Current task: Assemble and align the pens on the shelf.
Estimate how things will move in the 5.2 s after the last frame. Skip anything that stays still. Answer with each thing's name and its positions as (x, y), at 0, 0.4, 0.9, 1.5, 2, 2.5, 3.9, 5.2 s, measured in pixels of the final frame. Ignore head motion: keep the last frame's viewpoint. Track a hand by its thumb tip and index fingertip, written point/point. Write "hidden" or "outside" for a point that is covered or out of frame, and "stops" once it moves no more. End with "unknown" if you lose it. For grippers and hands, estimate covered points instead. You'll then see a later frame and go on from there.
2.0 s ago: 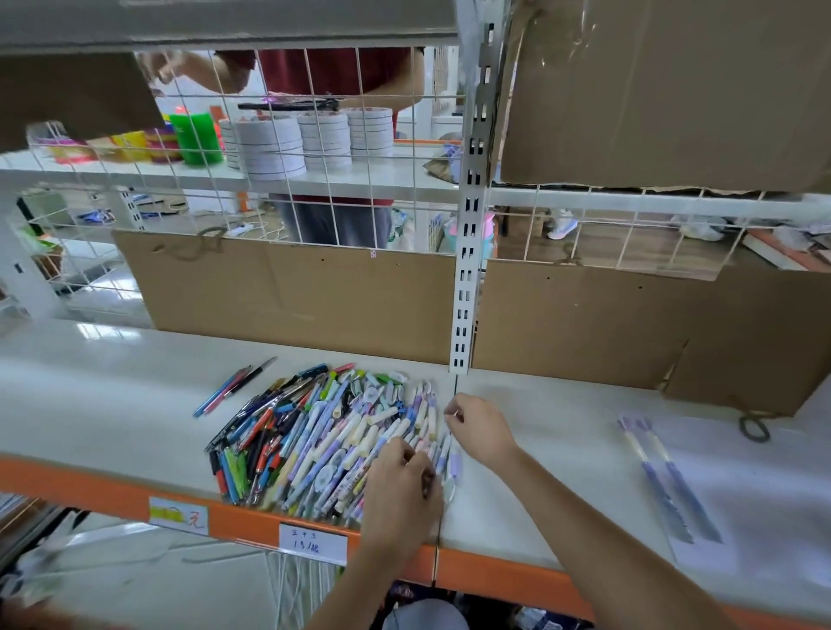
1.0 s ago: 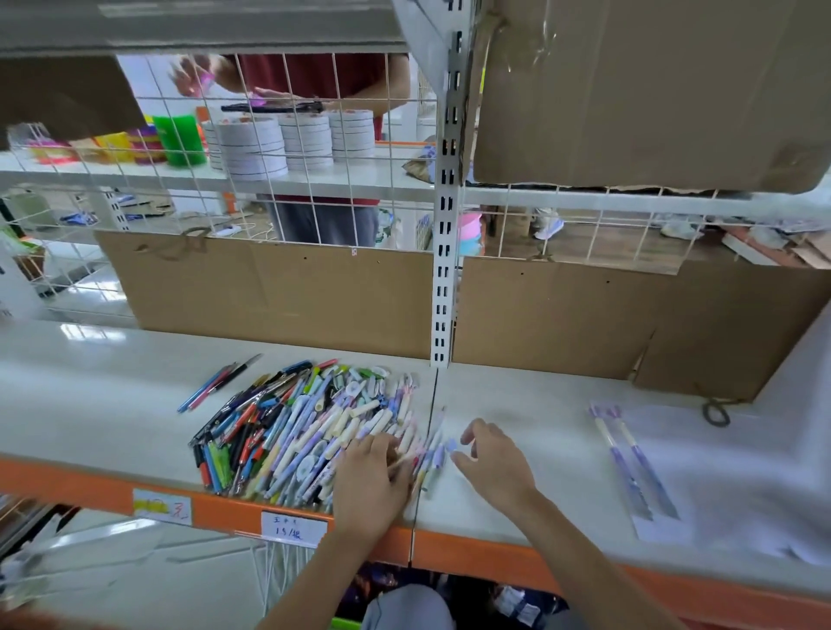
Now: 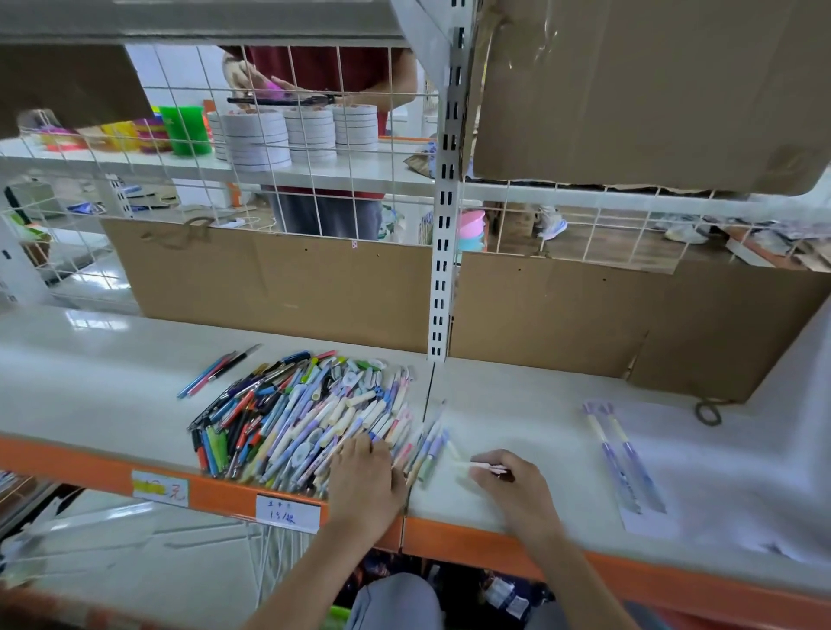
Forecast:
pink and white pen: (483, 466) (481, 454) (483, 459) (503, 414) (555, 414) (595, 439) (646, 461) (646, 461)
lavender and white pen: hidden hidden hidden hidden hidden (454, 452) (454, 452) (455, 428)
left hand: (397, 452)/(391, 447) (450, 466)/(438, 474) (447, 470)/(440, 477) (473, 427)/(464, 455) (486, 452)/(482, 447) (408, 461)/(412, 463) (391, 443)/(387, 452) (414, 454)/(414, 449)
right hand: (473, 470)/(468, 465) (508, 444)/(505, 457) (496, 451)/(493, 459) (502, 404)/(495, 423) (546, 413)/(557, 434) (601, 443)/(609, 440) (457, 429)/(454, 423) (472, 409)/(470, 412)

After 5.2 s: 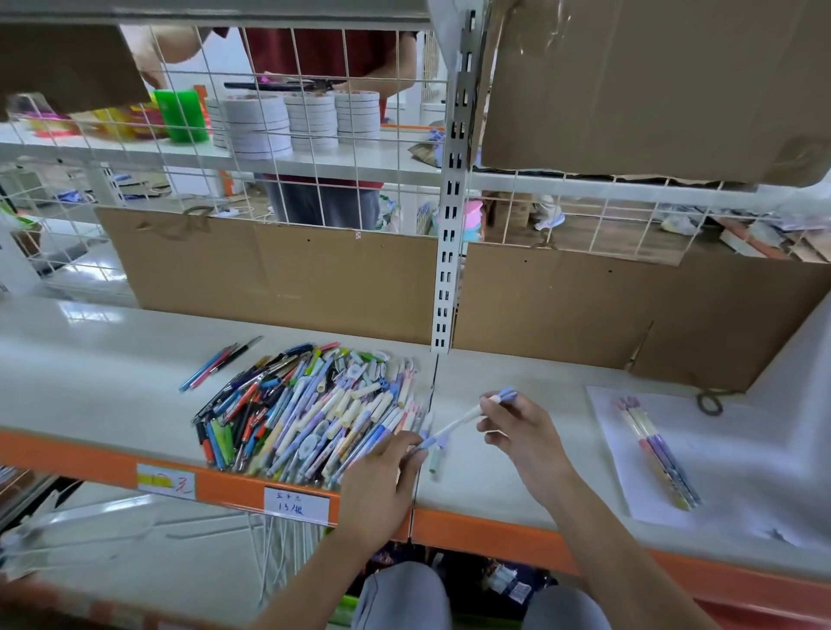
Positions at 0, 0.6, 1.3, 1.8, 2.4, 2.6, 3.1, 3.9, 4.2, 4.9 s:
lavender and white pen: (462, 420) (469, 460) (469, 460) (484, 461) (486, 456) (484, 456) (465, 456) (472, 473) stops
left hand: (423, 446)/(422, 441) (352, 422)/(352, 409) (397, 452)/(388, 448) (379, 433)/(374, 422) (383, 434)/(377, 426) (383, 417)/(371, 411) (401, 450)/(388, 437) (356, 426)/(351, 433) stops
right hand: (480, 401)/(479, 404) (455, 421)/(465, 417) (445, 430)/(455, 430) (474, 455)/(484, 447) (480, 461)/(489, 459) (479, 459)/(488, 453) (455, 439)/(461, 429) (409, 374)/(401, 378) (413, 381)/(410, 387) (410, 376)/(415, 372)

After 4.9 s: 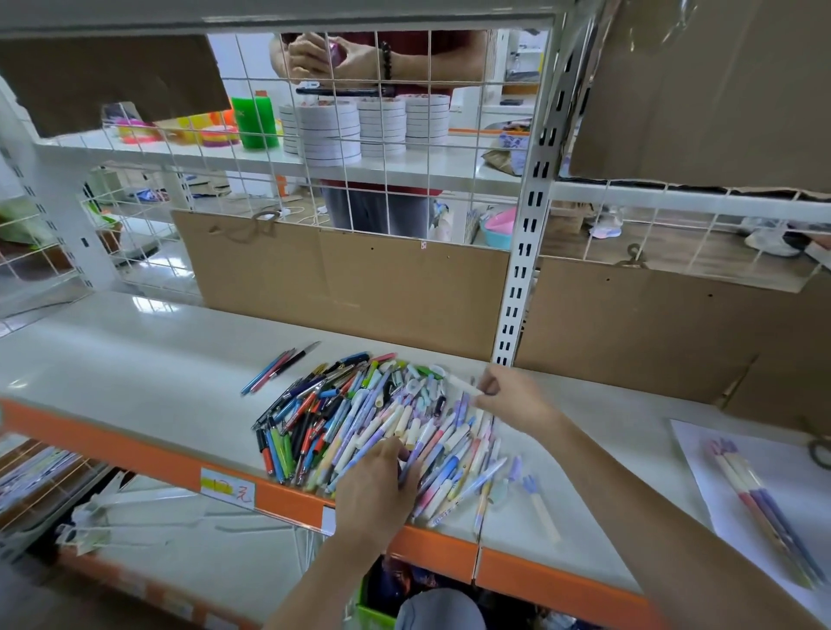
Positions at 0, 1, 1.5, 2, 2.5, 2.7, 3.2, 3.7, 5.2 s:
lavender and white pen: (541, 509) (541, 509) (541, 509) (541, 509) (541, 509) (541, 509) hidden hidden (583, 506)
blue and white pen with pink tip: (462, 384) (558, 477) (575, 467) (571, 455) (578, 461) (579, 467) (649, 489) (735, 499) (767, 516)
left hand: (418, 450)/(408, 451) (446, 456)/(438, 454) (474, 453)/(476, 461) (505, 466)/(501, 469) (525, 461)/(537, 494) (536, 472)/(535, 495) (580, 522)/(573, 507) (562, 522)/(562, 506) (470, 477)/(457, 471)
right hand: (473, 398)/(479, 394) (547, 469)/(547, 475) (562, 457)/(558, 463) (602, 423)/(591, 425) (576, 430)/(561, 447) (576, 431)/(566, 456) (625, 469)/(632, 488) (734, 497)/(736, 484) (570, 491)/(575, 509)

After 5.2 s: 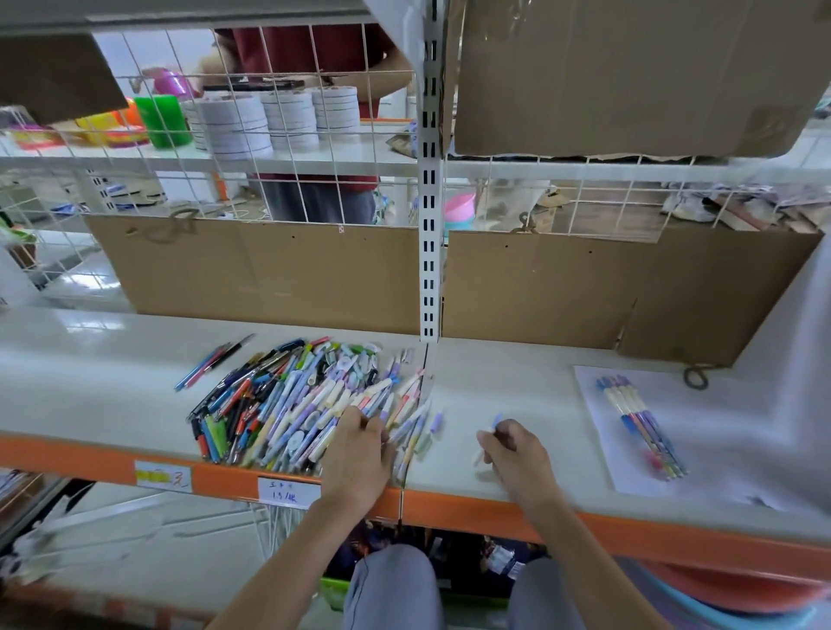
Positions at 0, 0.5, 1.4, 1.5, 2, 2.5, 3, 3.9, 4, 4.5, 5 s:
lavender and white pen: (490, 442) (476, 434) (484, 384) (486, 388) (487, 413) (597, 412) (606, 406) (629, 425) stops
blue and white pen: hidden hidden hidden hidden hidden hidden hidden (410, 391) (431, 400) (504, 438) (504, 439)
left hand: (395, 433)/(384, 430) (423, 451)/(418, 449) (452, 408)/(457, 438) (452, 412)/(459, 440) (464, 434)/(456, 442) (418, 448)/(411, 446) (407, 438)/(407, 445) (409, 389)/(404, 391) (429, 395)/(425, 398) (419, 429)/(413, 428) (395, 435)/(396, 429)
right hand: (480, 431)/(485, 446) (510, 413)/(506, 423) (489, 367)/(477, 386) (487, 372)/(477, 394) (469, 417)/(467, 429) (595, 410)/(607, 412) (620, 411)/(616, 386) (511, 423)/(504, 416) (494, 414)/(490, 419) (504, 428)/(505, 448) (507, 434)/(504, 448)

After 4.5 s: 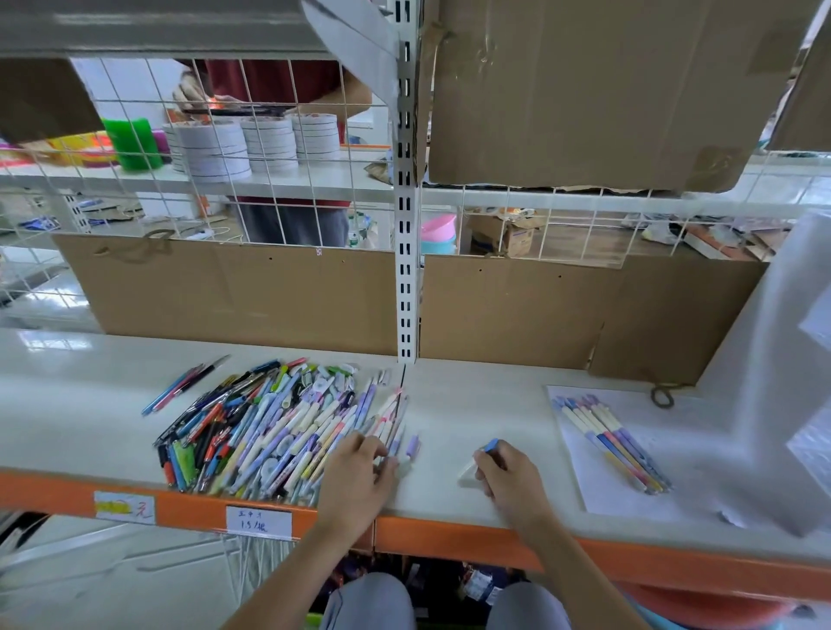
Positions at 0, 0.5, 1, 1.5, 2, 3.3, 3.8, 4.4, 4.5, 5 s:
blue and white pen: (478, 460) (479, 462) (476, 461) (477, 462) (478, 459) (475, 465) (480, 410) (464, 427) (477, 418) (573, 431)
left hand: (394, 452)/(388, 452) (370, 459)/(371, 453) (337, 444)/(333, 439) (352, 415)/(353, 405) (319, 429)/(325, 431) (313, 447)/(300, 454) (396, 457)/(390, 467) (435, 443)/(434, 457) (453, 435)/(447, 445) (436, 457)/(434, 440)
right hand: (478, 450)/(479, 470) (481, 456)/(479, 470) (479, 455)/(479, 473) (479, 455)/(479, 474) (480, 454)/(480, 473) (479, 458)/(479, 479) (487, 406)/(475, 411) (483, 404)/(473, 419) (486, 404)/(477, 422) (583, 436)/(590, 428)

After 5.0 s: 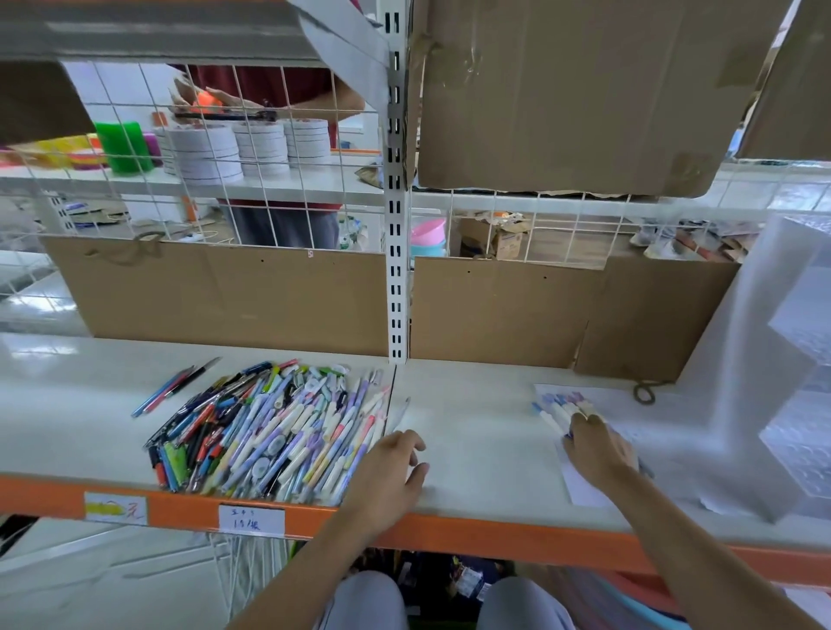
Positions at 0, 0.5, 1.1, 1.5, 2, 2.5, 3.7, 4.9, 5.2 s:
blue and white pen: (558, 426) (575, 442) stops
purple and white pen: hidden (399, 449) (399, 449) (399, 449) (399, 449) (399, 449) (390, 432) (454, 422) (457, 429)
left hand: (427, 453)/(424, 436) (398, 452)/(396, 442) (337, 459)/(336, 453) (343, 449)/(338, 448) (331, 432)/(330, 436) (354, 421)/(330, 431) (379, 445)/(373, 444) (403, 449)/(401, 449) (406, 456)/(404, 461)
right hand: (568, 431)/(575, 424) (509, 427)/(511, 426) (440, 460)/(436, 458) (444, 461)/(439, 459) (442, 460)/(439, 458) (443, 460)/(440, 458) (386, 424)/(385, 448) (487, 402)/(473, 406) (492, 402)/(479, 412)

